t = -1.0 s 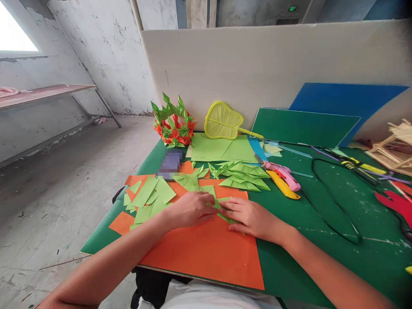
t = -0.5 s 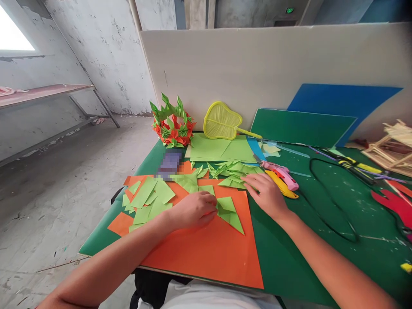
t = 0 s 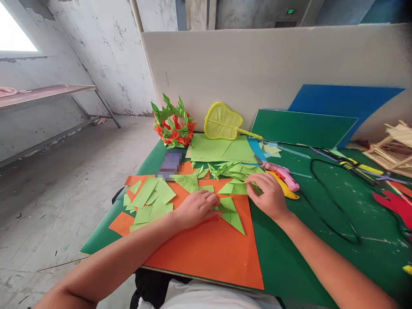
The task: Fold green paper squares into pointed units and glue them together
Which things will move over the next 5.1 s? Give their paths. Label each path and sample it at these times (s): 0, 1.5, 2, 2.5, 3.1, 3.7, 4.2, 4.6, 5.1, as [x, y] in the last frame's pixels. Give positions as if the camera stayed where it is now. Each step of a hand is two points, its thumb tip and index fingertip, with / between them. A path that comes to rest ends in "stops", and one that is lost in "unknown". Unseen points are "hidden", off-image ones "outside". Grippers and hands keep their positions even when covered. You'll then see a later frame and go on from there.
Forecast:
chain of joined green paper units: [205, 191] [207, 188] [205, 183] stops
folded green paper unit: [237, 188] [249, 205] [250, 211] [244, 219] stops
left hand: [222, 215]/[216, 206] [223, 211]/[218, 210] [226, 214]/[221, 198] [226, 213]/[219, 202] [225, 210]/[223, 204] [225, 210]/[226, 208] stops
right hand: [250, 184]/[245, 184] [247, 202]/[251, 202] [244, 206]/[251, 207] [238, 215]/[231, 207] stops

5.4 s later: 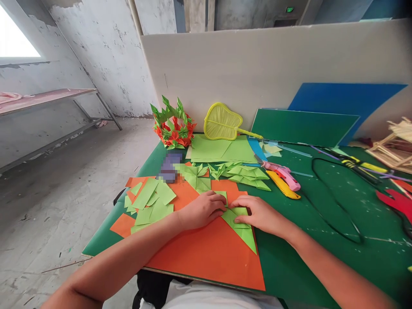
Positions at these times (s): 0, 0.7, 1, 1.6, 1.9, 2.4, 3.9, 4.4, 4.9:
pink hot glue gun: [283, 173] [280, 172] [282, 161] [242, 190] [242, 190] [243, 192] [279, 161] [278, 170] [282, 172]
left hand: [225, 212]/[227, 214] [221, 206]/[224, 207] [219, 206]/[219, 207] [221, 209]/[220, 207] [221, 210]/[220, 208] [221, 210]/[220, 207] [221, 209]/[224, 211] stops
right hand: [234, 219]/[228, 209] [281, 178]/[285, 183] [287, 172]/[285, 167] [248, 197]/[252, 188] [252, 193]/[251, 187] [254, 195]/[249, 188] [285, 171]/[289, 165] [284, 173]/[288, 170] [243, 220]/[236, 221]

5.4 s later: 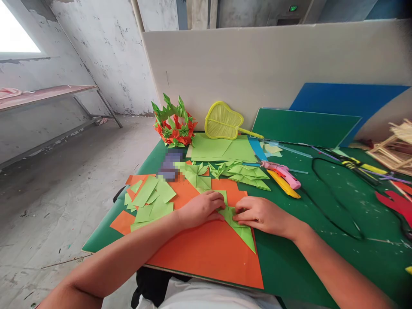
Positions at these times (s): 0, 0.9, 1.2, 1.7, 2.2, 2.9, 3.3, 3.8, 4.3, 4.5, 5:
folded green paper unit: [240, 225] [238, 220] [231, 213] [225, 208] [225, 209] [225, 209] [226, 210] [227, 206] stops
folded green paper unit: [248, 171] [248, 171] [253, 171] [251, 182] [253, 182] [259, 187] [250, 209] [246, 214] [244, 217] [243, 217] [244, 220]
left hand: [226, 218]/[226, 210] [230, 209]/[232, 214] [216, 203]/[230, 203] [213, 199]/[224, 201] [224, 207]/[226, 203] [223, 207]/[225, 205] [226, 207]/[226, 201] [230, 217]/[228, 201] stops
right hand: [239, 220]/[234, 224] [260, 183]/[254, 183] [267, 178]/[267, 173] [259, 196]/[257, 183] [255, 188]/[260, 189] [260, 190]/[264, 185] [250, 214]/[243, 198] [245, 221]/[235, 201] [240, 213]/[231, 197] [243, 213]/[231, 204] [245, 218]/[237, 209]

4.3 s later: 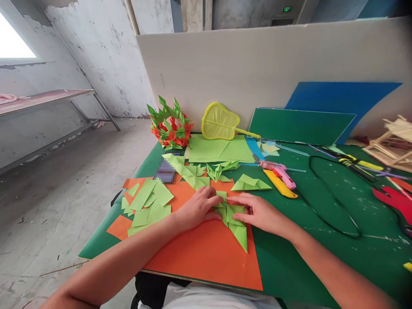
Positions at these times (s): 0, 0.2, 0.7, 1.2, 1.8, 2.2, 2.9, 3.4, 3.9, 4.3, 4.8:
pink hot glue gun: [278, 171] [278, 171] [278, 171] [278, 171] [278, 171] [278, 171] [276, 170] [248, 177] [235, 188] stops
left hand: [223, 217]/[224, 203] [223, 218]/[223, 204] [223, 217]/[222, 206] [223, 217]/[223, 206] [223, 217]/[222, 207] [224, 213]/[224, 209] [221, 214]/[218, 210] [216, 216]/[216, 210] stops
right hand: [234, 215]/[225, 199] [237, 215]/[225, 207] [239, 220]/[231, 212] [239, 221]/[232, 213] [238, 220]/[230, 212] [236, 218]/[231, 209] [282, 175]/[283, 178] [249, 191]/[256, 176] [240, 194]/[242, 184] [245, 193]/[244, 184] [246, 193]/[243, 185]

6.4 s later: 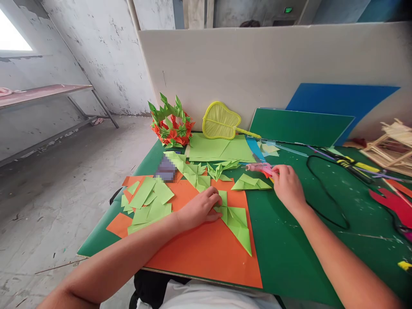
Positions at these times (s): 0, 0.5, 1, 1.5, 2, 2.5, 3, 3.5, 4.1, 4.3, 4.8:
pink hot glue gun: [263, 169] [255, 173] stops
chain of joined green paper units: [196, 181] [197, 181] [197, 181] [199, 180] [204, 183] [205, 183] [206, 183] [202, 180] [200, 177] [198, 177] [192, 175]
folded green paper unit: [222, 204] [223, 204] [223, 204] [225, 203] [229, 202] [229, 200] [230, 197] [215, 187] [211, 184] [209, 183] [203, 180]
folded green paper unit: [238, 222] [238, 222] [238, 222] [240, 225] [243, 227] [244, 228] [245, 227] [228, 211] [223, 207] [223, 205] [219, 203]
folded green paper unit: [250, 183] [250, 183] [250, 183] [250, 183] [250, 183] [250, 183] [250, 183] [250, 183] [260, 184] [256, 191] [245, 202]
left hand: [222, 215]/[221, 208] [222, 215]/[221, 207] [222, 213]/[223, 207] [225, 213]/[228, 208] [229, 214]/[233, 213] [233, 219]/[230, 215] [239, 223]/[233, 215] [227, 212]/[227, 199] [220, 204]/[227, 202] [219, 202]/[224, 200] [217, 198]/[221, 196]
right hand: [272, 172]/[272, 172] [265, 174]/[261, 174] [237, 201]/[238, 204] [233, 217]/[235, 219] [236, 217]/[238, 223] [237, 216]/[239, 222] [239, 211]/[241, 216] [259, 182]/[256, 186] [260, 185]/[265, 188] [255, 193]/[264, 196] [241, 201]/[235, 194]

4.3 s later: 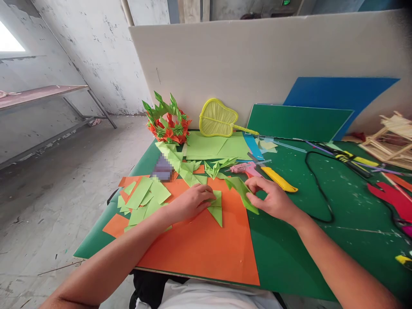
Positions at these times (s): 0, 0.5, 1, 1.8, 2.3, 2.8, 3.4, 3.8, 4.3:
folded green paper unit: [243, 192] [235, 203] [234, 208] [234, 216] [234, 214] [234, 215] [233, 217] [232, 217] [230, 217]
left hand: [211, 203]/[217, 200] [209, 198]/[214, 196] [210, 201]/[214, 198] [212, 201]/[216, 198] [211, 203]/[214, 200] [216, 204]/[219, 200] [219, 209]/[218, 201] [218, 209]/[217, 202] [213, 203]/[217, 203]
right hand: [247, 192]/[256, 196] [233, 201]/[228, 193] [231, 203]/[224, 194] [227, 213]/[220, 199] [226, 212]/[220, 199] [226, 213]/[220, 202] [225, 215]/[221, 205] [224, 216]/[222, 208] [254, 176]/[258, 171]

